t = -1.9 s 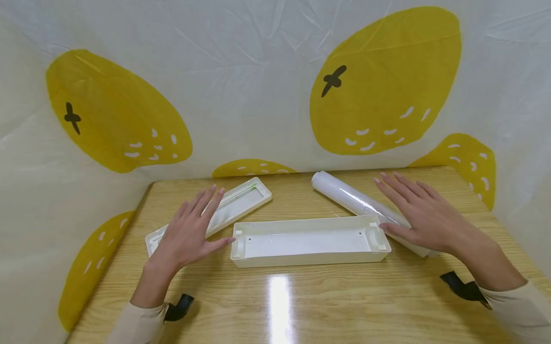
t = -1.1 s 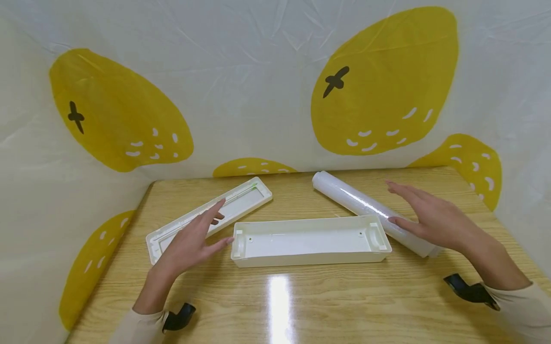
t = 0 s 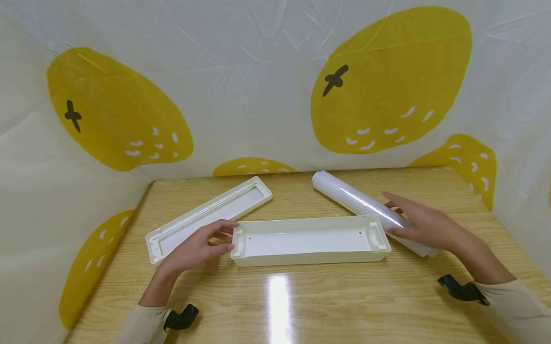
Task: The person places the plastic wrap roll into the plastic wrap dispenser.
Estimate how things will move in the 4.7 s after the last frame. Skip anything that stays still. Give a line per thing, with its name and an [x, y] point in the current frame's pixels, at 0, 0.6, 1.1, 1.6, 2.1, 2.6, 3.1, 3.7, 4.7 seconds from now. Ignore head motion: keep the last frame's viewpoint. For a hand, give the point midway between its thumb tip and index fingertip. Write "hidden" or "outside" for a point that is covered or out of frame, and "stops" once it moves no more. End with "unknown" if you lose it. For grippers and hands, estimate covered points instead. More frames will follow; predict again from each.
plastic wrap roll: [372, 211] [372, 209] [373, 208] [373, 207] [373, 206] [375, 207] [378, 201] [371, 189] [339, 196]
right hand: [392, 213] [389, 213] [388, 212] [386, 211] [386, 211] [388, 210] [391, 204] [390, 196] [360, 201]

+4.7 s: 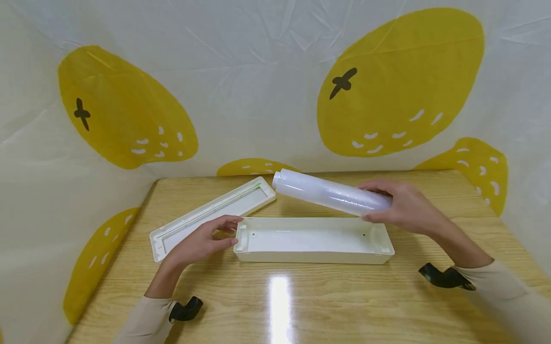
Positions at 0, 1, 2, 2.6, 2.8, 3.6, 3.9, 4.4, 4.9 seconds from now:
plastic wrap roll: [344, 199] [321, 220] [310, 235] stops
right hand: [365, 205] [347, 223] [331, 236] [329, 238] [329, 238] [337, 231] [359, 219] [382, 212] [382, 217]

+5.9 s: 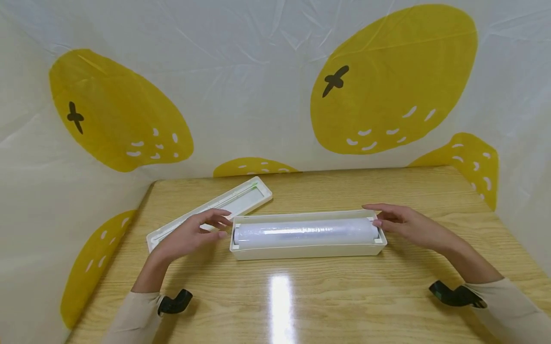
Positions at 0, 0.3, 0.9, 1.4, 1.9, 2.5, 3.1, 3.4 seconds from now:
white dispenser lid with green label: [211, 218] [211, 218] [211, 218] [212, 219] [213, 220] [215, 220] [221, 216] [226, 209]
left hand: [233, 225] [219, 215] [200, 207] [192, 218] [190, 225] [192, 223] [195, 215] [199, 208]

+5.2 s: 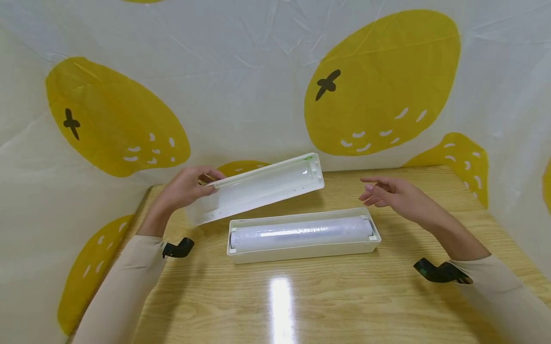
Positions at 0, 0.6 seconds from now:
white dispenser lid with green label: [257, 189] [272, 189]
left hand: [225, 186] [240, 185]
right hand: [370, 185] [357, 170]

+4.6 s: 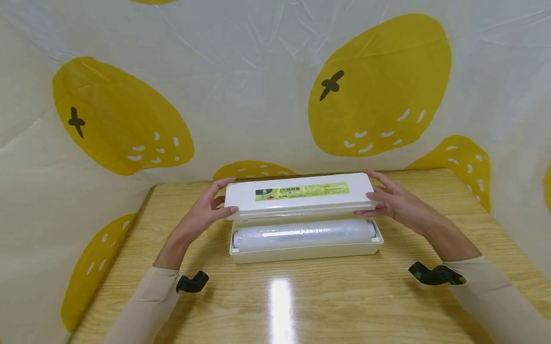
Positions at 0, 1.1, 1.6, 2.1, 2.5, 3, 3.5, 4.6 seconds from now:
white dispenser lid with green label: [300, 195] [306, 212] [307, 216] [310, 224] [308, 230] stops
left hand: [241, 194] [242, 216] [245, 222] [247, 229] [246, 233] stops
right hand: [373, 181] [376, 208] [378, 210] [378, 222] [377, 228] stops

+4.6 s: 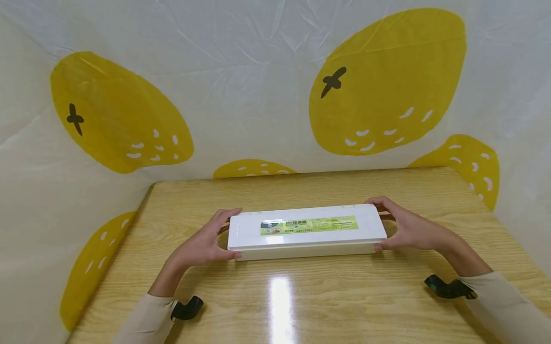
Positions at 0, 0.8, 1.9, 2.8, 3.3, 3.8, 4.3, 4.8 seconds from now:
left hand: [246, 233] [246, 230] [246, 231] [245, 228] [254, 216] [265, 215] [278, 218] [282, 218]
right hand: [377, 225] [376, 224] [376, 224] [374, 221] [357, 212] [343, 211] [339, 212] [328, 213]

